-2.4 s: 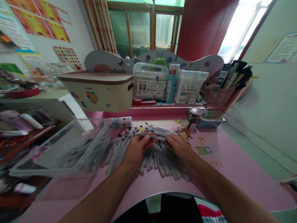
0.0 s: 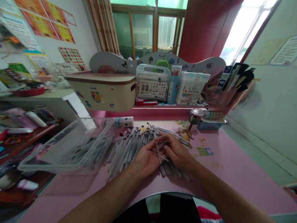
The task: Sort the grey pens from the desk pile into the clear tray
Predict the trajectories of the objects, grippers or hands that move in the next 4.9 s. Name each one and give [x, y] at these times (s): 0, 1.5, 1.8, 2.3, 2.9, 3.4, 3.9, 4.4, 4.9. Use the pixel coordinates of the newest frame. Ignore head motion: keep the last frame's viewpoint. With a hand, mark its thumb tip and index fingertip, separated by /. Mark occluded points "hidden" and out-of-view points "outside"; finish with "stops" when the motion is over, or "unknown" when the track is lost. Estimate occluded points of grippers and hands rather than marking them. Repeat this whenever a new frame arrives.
grey pen: hidden hidden hidden [162, 137] [159, 139] [158, 139] [146, 147] [149, 153] [155, 136]
left hand: [156, 140]/[161, 138] [90, 134]/[88, 125] [101, 127]/[103, 120] [161, 134]/[158, 131] [159, 137]/[160, 137] [158, 136]/[159, 137] [153, 134]/[152, 130] [160, 143]/[161, 143] [153, 133]/[156, 134]
right hand: [166, 147]/[159, 141] [173, 143]/[173, 144] [175, 143]/[174, 145] [171, 143]/[171, 144] [166, 144]/[163, 148] [163, 144]/[155, 144] [171, 141]/[166, 139] [166, 139]/[172, 149] [167, 139]/[169, 139]

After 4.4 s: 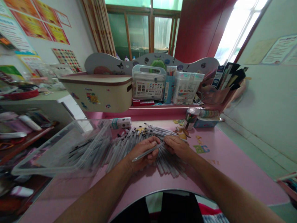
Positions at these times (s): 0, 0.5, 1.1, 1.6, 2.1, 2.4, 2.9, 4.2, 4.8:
grey pen: [147, 152] [153, 136] [153, 136] [152, 136] [152, 136] [151, 135] [148, 136] [155, 153] [132, 136]
left hand: [157, 143]/[159, 143] [150, 132]/[154, 133] [151, 132]/[153, 134] [151, 133]/[153, 134] [151, 133]/[154, 134] [149, 132]/[151, 133] [148, 132]/[152, 135] [154, 140]/[158, 139] [138, 127]/[140, 126]
right hand: [163, 138]/[169, 148] [164, 138]/[166, 138] [165, 137]/[166, 136] [166, 135]/[165, 140] [165, 135]/[166, 144] [163, 138]/[166, 139] [164, 143]/[166, 144] [163, 147]/[156, 136] [171, 136]/[166, 130]

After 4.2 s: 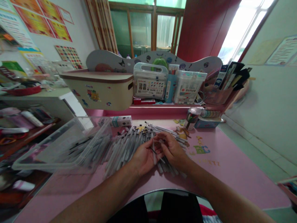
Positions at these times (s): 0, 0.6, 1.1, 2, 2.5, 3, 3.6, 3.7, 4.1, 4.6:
grey pen: [155, 152] [133, 135] [70, 113] hidden hidden hidden hidden hidden hidden hidden
grey pen: hidden hidden hidden [166, 139] [157, 138] [158, 139] [157, 139] [157, 139] [145, 146] [149, 145]
left hand: [154, 139]/[158, 138] [139, 126]/[141, 125] [78, 121]/[81, 120] [163, 142]/[162, 134] [152, 131]/[151, 130] [157, 136]/[158, 137] [156, 136]/[157, 137] [156, 135]/[157, 136] [153, 135]/[151, 131] [158, 141]/[160, 140]
right hand: [163, 146]/[156, 136] [171, 136]/[167, 129] [172, 145]/[172, 147] [168, 141]/[168, 141] [163, 141]/[162, 146] [161, 144]/[161, 151] [160, 142]/[160, 149] [160, 143]/[160, 149] [166, 134]/[166, 140] [163, 135]/[169, 144]

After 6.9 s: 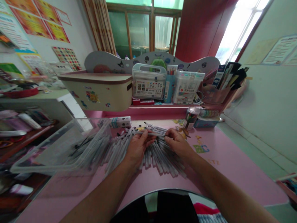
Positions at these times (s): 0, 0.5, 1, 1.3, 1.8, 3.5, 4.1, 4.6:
grey pen: [152, 134] [149, 135] [153, 146] [152, 148] [157, 151] hidden hidden hidden
grey pen: hidden hidden hidden hidden hidden hidden [166, 135] [157, 139]
left hand: [149, 131]/[151, 132] [143, 128]/[147, 131] [154, 134]/[154, 133] [152, 136]/[155, 137] [155, 139]/[160, 138] unknown

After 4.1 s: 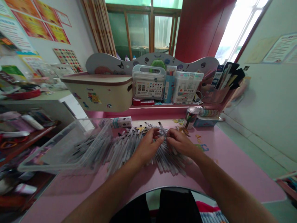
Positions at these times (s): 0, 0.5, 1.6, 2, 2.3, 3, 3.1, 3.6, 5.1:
grey pen: [166, 134] [157, 138] [150, 140] [146, 156] [146, 156] [146, 154] [145, 154] [149, 136] [154, 134]
left hand: [164, 138]/[163, 132] [157, 133]/[156, 133] [152, 131]/[152, 129] [161, 142]/[159, 142] [161, 142]/[160, 143] [159, 142]/[160, 143] [159, 141]/[160, 142] [157, 141]/[159, 135] [150, 129]/[153, 131]
right hand: [167, 139]/[168, 141] [160, 142]/[162, 149] [167, 136]/[165, 137] [164, 136]/[168, 146] [163, 137]/[168, 146] [163, 139]/[166, 145] [163, 140]/[164, 141] [165, 134]/[169, 142] [165, 136]/[168, 137]

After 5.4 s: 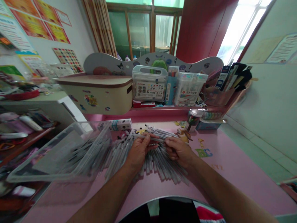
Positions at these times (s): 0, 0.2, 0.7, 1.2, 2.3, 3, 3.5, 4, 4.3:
grey pen: [153, 139] [137, 132] [153, 149] [158, 153] [107, 117] hidden hidden hidden hidden
left hand: [151, 134]/[155, 137] [137, 128]/[142, 130] [152, 135]/[153, 141] [157, 143]/[161, 142] [122, 124]/[122, 123] unknown
right hand: [166, 141]/[167, 145] [167, 141]/[171, 144] [163, 151]/[159, 145] [164, 144]/[158, 141] [179, 129]/[174, 129] [175, 134]/[171, 134] [171, 155]/[171, 157] [170, 147]/[170, 148] [165, 146]/[165, 148]

